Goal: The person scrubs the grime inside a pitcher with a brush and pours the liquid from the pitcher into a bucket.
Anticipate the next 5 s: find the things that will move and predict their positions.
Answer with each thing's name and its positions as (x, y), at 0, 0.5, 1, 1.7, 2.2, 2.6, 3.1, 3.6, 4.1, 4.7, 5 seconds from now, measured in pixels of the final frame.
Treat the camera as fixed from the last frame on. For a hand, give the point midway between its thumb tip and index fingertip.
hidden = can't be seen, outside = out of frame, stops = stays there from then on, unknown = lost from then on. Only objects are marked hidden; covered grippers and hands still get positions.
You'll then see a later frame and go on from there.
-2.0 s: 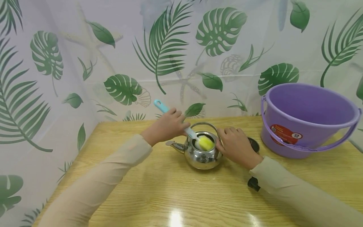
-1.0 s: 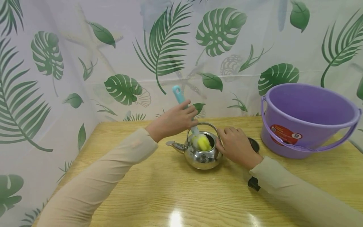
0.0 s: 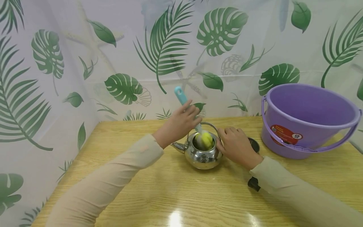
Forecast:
left hand: (199, 119) (199, 122) (200, 125) (203, 124) (202, 120) (202, 119) (200, 120) (200, 122) (201, 125) stops

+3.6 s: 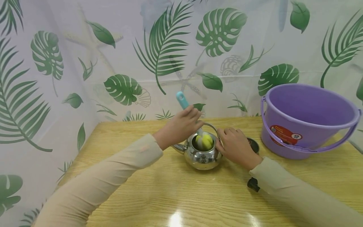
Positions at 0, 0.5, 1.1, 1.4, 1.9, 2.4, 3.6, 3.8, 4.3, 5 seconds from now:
blue-handled brush with yellow sponge head: (194, 120) (194, 121) (195, 120) (198, 118) (198, 117) (200, 119) (203, 120) (203, 120) (200, 118) (198, 117)

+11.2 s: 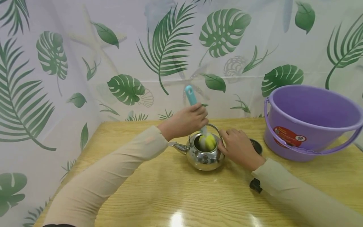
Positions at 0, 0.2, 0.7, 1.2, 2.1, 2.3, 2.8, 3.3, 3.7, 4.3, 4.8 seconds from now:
left hand: (204, 118) (204, 120) (205, 127) (203, 122) (205, 120) (205, 122) (203, 123) (203, 121) (204, 124) (206, 124) (203, 125)

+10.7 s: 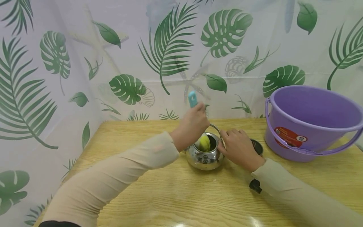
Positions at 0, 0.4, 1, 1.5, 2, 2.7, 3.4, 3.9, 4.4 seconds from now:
left hand: (201, 121) (202, 123) (204, 129) (203, 125) (203, 118) (205, 119) (205, 126) (205, 123) (205, 123)

